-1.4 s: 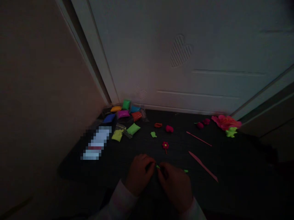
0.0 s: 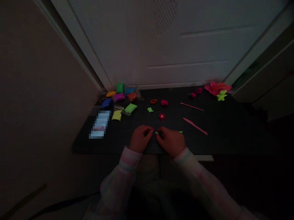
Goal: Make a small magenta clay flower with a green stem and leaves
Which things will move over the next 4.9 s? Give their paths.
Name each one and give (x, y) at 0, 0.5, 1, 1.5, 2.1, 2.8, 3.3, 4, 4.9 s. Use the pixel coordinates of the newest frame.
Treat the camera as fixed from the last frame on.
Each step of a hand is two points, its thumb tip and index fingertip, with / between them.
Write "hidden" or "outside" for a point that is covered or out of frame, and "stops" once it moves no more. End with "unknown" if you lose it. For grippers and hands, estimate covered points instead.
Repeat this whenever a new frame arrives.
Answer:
left hand: (152, 131)/(153, 131) (153, 132)/(155, 131) (152, 133)/(156, 132) (152, 133)/(156, 132) (152, 133)/(157, 132) (152, 133)/(157, 130) (153, 134)/(158, 133) (152, 134)/(155, 133) (158, 134)/(159, 132)
right hand: (157, 134)/(159, 132) (158, 135)/(158, 134) (157, 134)/(158, 134) (158, 134)/(158, 134) (159, 136)/(160, 135) (162, 140)/(158, 134) (164, 140)/(159, 135) (163, 134)/(162, 134) (171, 133)/(169, 131)

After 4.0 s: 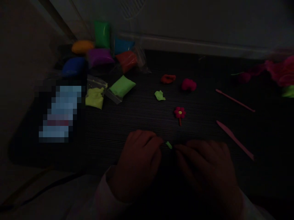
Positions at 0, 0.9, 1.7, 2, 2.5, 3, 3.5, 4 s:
small green clay leaf piece: (169, 145) (172, 143) (190, 168) (194, 182) (181, 135) hidden (177, 124) (173, 122)
small green clay leaf piece: (210, 148) (210, 148) (210, 148) (210, 148) (210, 148) (208, 148) (191, 126) (190, 124)
left hand: (158, 146)/(163, 144) (168, 147)/(169, 142) (186, 174)/(190, 164) (191, 186)/(197, 183) (183, 137)/(180, 134) unknown
right hand: (180, 153)/(176, 149) (195, 155)/(191, 148) (195, 175)/(189, 168) (198, 190)/(194, 185) (238, 167)/(229, 155) (215, 153)/(207, 147) (196, 130)/(188, 127) (195, 129)/(187, 122)

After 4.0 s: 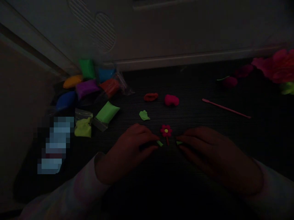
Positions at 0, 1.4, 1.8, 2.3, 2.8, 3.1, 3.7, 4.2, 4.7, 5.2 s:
left hand: (156, 148)/(161, 142) (162, 144)/(162, 141) (162, 144)/(162, 141) (161, 144)/(162, 142) (162, 145)/(162, 141) (161, 145)/(161, 142) (162, 143)/(162, 141) (162, 145)/(161, 144) (163, 145)/(160, 145) (161, 144)/(163, 140)
right hand: (183, 148)/(176, 140) (184, 149)/(176, 142) (178, 154)/(168, 144) stops

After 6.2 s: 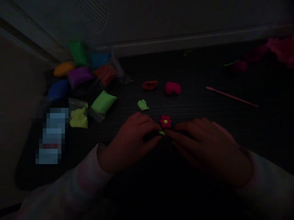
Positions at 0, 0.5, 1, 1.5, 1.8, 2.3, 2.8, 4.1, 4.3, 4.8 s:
small green clay leaf piece: (162, 133) (162, 133) (161, 134) (165, 147) (165, 148) (169, 144) (172, 145) (178, 143) (178, 149) (174, 156)
left hand: (160, 137)/(162, 131) (161, 137)/(161, 132) (161, 137)/(162, 134) (162, 150)/(166, 145) (161, 148)/(163, 146) (168, 153)/(169, 142) (169, 149)/(171, 145) (169, 155)/(173, 137) (171, 160)/(175, 143) (172, 164)/(176, 154)
right hand: (175, 144)/(164, 133) (176, 144)/(165, 134) (176, 144)/(164, 133) (179, 148)/(171, 140) (171, 155)/(167, 148) (175, 149)/(170, 143) (176, 151)/(173, 144) (181, 149)/(178, 147) (179, 152)/(177, 156) (175, 160)/(172, 161)

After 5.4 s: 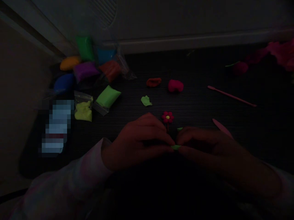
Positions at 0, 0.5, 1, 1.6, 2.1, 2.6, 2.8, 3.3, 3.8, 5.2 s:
small green clay leaf piece: (175, 147) (176, 149) (174, 151) (172, 154) (171, 158) (172, 159) (161, 141) (156, 131) (162, 137) (174, 148)
left hand: (172, 152)/(175, 147) (170, 152)/(174, 149) (169, 155)/(175, 151) (170, 159)/(175, 154) (170, 163)/(175, 159) (168, 163)/(173, 158) (160, 144)/(165, 140) (153, 134)/(157, 126) (159, 138)/(162, 136) (171, 156)/(177, 146)
right hand: (178, 151)/(175, 154) (177, 153)/(173, 154) (177, 155)/(174, 156) (175, 158)/(173, 159) (175, 164)/(172, 166) (174, 164)/(169, 164) (179, 148)/(169, 147) (186, 140)/(179, 138) (181, 141)/(174, 137) (175, 152)/(171, 154)

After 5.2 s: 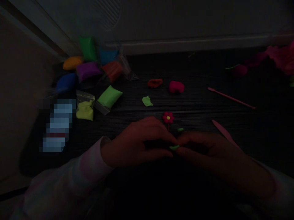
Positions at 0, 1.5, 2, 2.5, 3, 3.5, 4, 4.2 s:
small green clay leaf piece: (174, 147) (155, 161) hidden hidden (142, 159) outside hidden hidden
left hand: (171, 155)/(177, 146) (159, 165)/(159, 151) unknown
right hand: (175, 152)/(171, 154) (185, 152)/(178, 143) unknown

